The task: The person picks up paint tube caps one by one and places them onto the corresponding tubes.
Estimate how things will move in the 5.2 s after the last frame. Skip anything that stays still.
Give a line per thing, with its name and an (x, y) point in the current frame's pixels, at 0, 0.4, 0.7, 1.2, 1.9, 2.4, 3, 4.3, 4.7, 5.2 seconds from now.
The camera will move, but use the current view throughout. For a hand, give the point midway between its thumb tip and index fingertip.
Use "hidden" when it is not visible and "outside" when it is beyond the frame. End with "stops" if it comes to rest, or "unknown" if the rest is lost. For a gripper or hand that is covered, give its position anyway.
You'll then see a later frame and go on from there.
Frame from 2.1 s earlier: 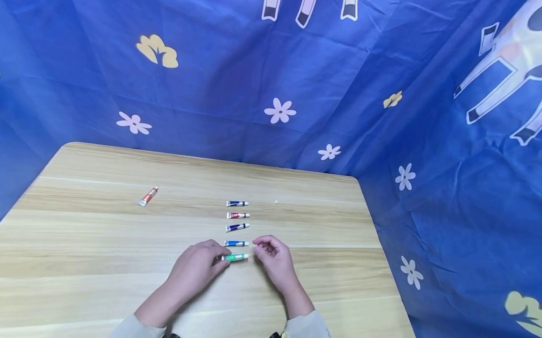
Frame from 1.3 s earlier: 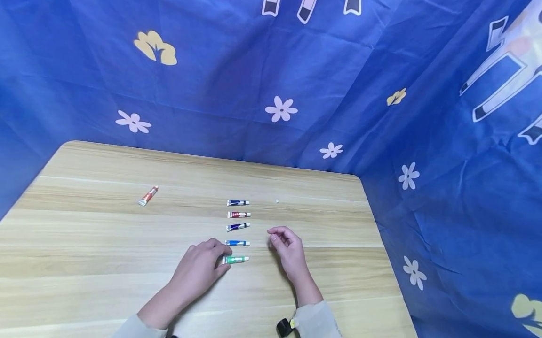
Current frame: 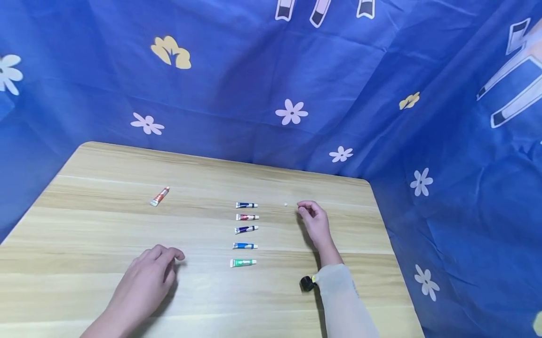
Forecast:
small white tube cap: (285, 204) (285, 204) (285, 204) (285, 204) (285, 204) (285, 204) (287, 204) (288, 203) (297, 192) (305, 189)
left hand: (161, 264) (142, 264) (127, 257) (108, 245) (132, 209) (142, 195) (144, 200) (138, 201) stops
right hand: (285, 207) (281, 202) (277, 200) (275, 199) (273, 201) (271, 202) (271, 204) (274, 201) (282, 190) (290, 187)

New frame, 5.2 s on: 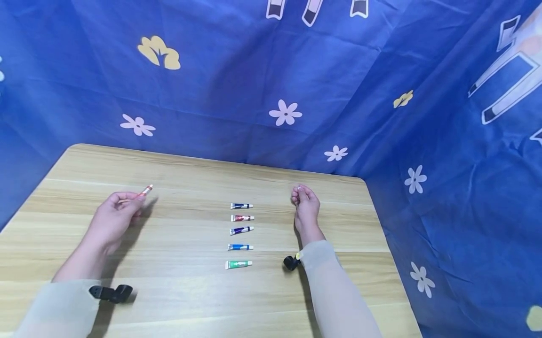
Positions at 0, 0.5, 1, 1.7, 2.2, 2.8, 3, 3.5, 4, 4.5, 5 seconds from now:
orange paint tube: (144, 192) (147, 201) (152, 214) (172, 228) (192, 231) (213, 238) (215, 241) (222, 246) (224, 247) (227, 249) (227, 250)
small white tube cap: (299, 189) (309, 194) (310, 198) (303, 207) (297, 212) (267, 227) (259, 232) (239, 243) (238, 245) (240, 248) (241, 248)
left hand: (128, 199) (125, 204) (129, 217) (150, 231) (167, 235) (187, 241) (189, 244) (197, 248) (200, 249) (203, 250) (203, 252)
right hand: (284, 187) (295, 191) (297, 196) (292, 206) (283, 213) (253, 227) (243, 233) (222, 244) (221, 246) (223, 249) (230, 247)

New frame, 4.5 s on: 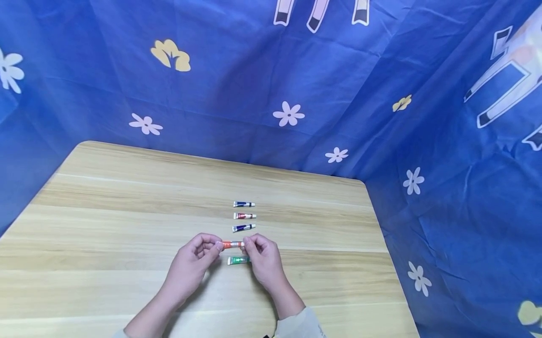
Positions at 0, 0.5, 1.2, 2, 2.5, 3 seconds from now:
orange paint tube: (230, 244) (231, 246) (232, 248) (235, 248) (237, 251) (237, 260)
small white tube cap: (243, 244) (245, 244) (246, 247) (248, 246) (249, 249) (250, 257)
left hand: (207, 245) (208, 247) (209, 249) (214, 250) (216, 255) (219, 266)
right hand: (227, 244) (234, 243) (231, 250) (232, 246) (232, 251) (235, 256)

